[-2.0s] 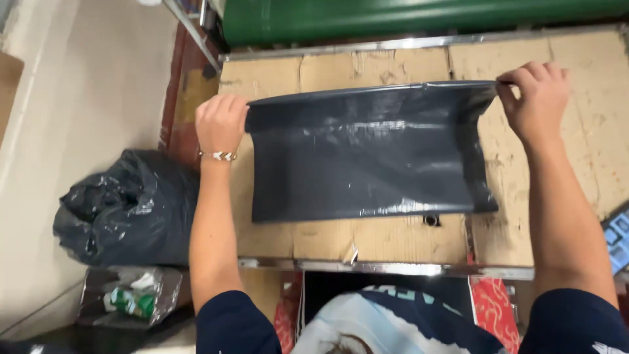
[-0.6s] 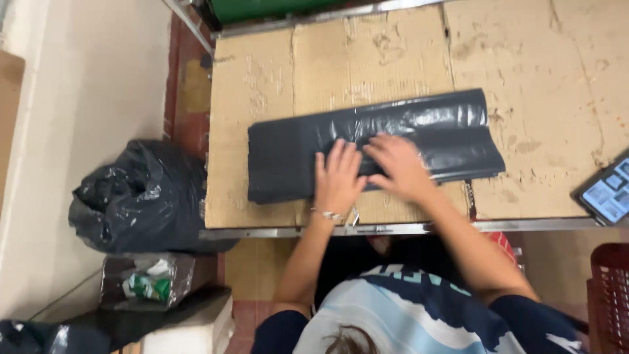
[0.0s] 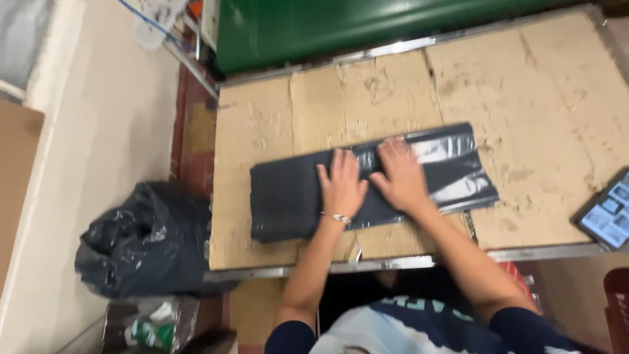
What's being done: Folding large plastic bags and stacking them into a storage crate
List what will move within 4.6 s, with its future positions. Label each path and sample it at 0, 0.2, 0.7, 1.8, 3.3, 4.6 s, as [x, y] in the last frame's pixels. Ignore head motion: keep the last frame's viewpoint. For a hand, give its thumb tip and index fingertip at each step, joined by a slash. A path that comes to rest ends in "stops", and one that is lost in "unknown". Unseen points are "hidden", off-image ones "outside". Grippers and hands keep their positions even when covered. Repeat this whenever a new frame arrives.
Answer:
black plastic bag: [370, 183] [370, 182] [370, 180] [410, 184] [421, 179] [540, 227]
left hand: [364, 181]/[355, 158] [374, 178]/[366, 152] [313, 201]/[293, 174] [350, 187]/[349, 187] [403, 192]/[400, 165] [473, 200]/[462, 179]
right hand: [372, 174]/[381, 145] [357, 172]/[368, 143] [407, 147]/[426, 121] [418, 225]/[413, 222] [386, 242]/[403, 197] [596, 259]/[623, 236]

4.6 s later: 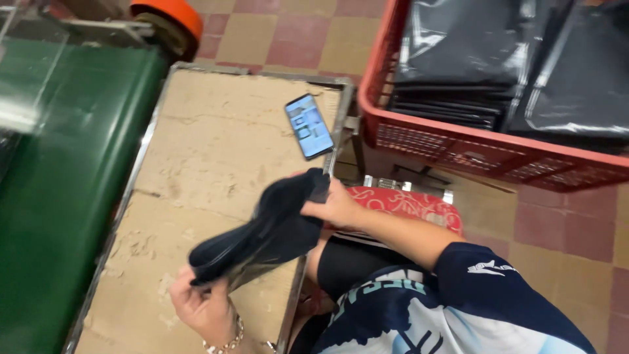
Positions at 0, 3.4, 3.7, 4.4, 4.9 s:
left hand: [221, 274]/[197, 279] [238, 269]/[238, 268] stops

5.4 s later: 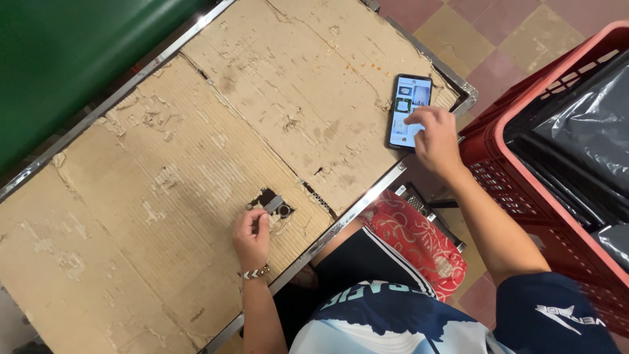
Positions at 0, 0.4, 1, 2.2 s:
right hand: [425, 132]/[410, 121] [432, 137]/[440, 114] [429, 126]/[438, 107] [415, 106]/[418, 101]

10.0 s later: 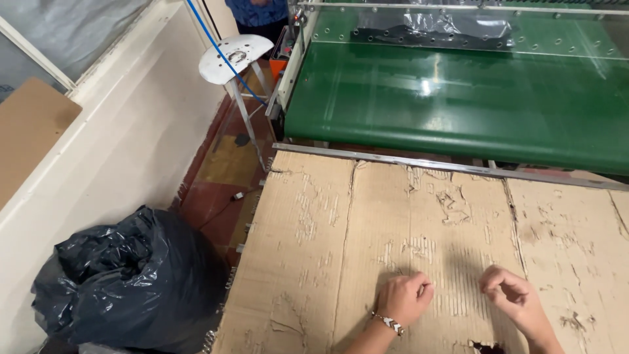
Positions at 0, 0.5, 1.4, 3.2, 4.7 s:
black plastic bag: [432, 29] [432, 29] [432, 29] [441, 319] [438, 237]
left hand: [428, 283]/[424, 294] [428, 283]/[424, 292] [419, 237]/[419, 238] unknown
right hand: [487, 292]/[486, 298] [484, 290]/[490, 295] [488, 295]/[496, 299] outside outside

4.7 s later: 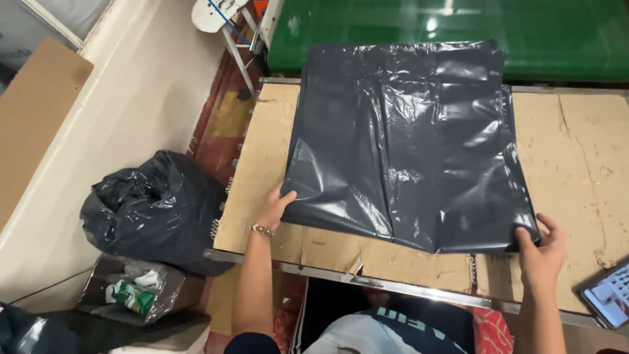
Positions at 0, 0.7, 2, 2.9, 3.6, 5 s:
black plastic bag: [405, 149] [401, 171] [390, 184] [396, 197] [393, 211] [406, 214]
left hand: [295, 193]/[292, 184] [283, 231]/[273, 240] [395, 184]/[397, 158] [345, 148]/[343, 134] [279, 150]/[281, 139] [282, 222]/[290, 232]
right hand: [521, 231]/[539, 218] [517, 275]/[534, 264] [468, 124]/[491, 109] [502, 160]/[505, 150] [530, 172]/[509, 162] [507, 264]/[506, 263]

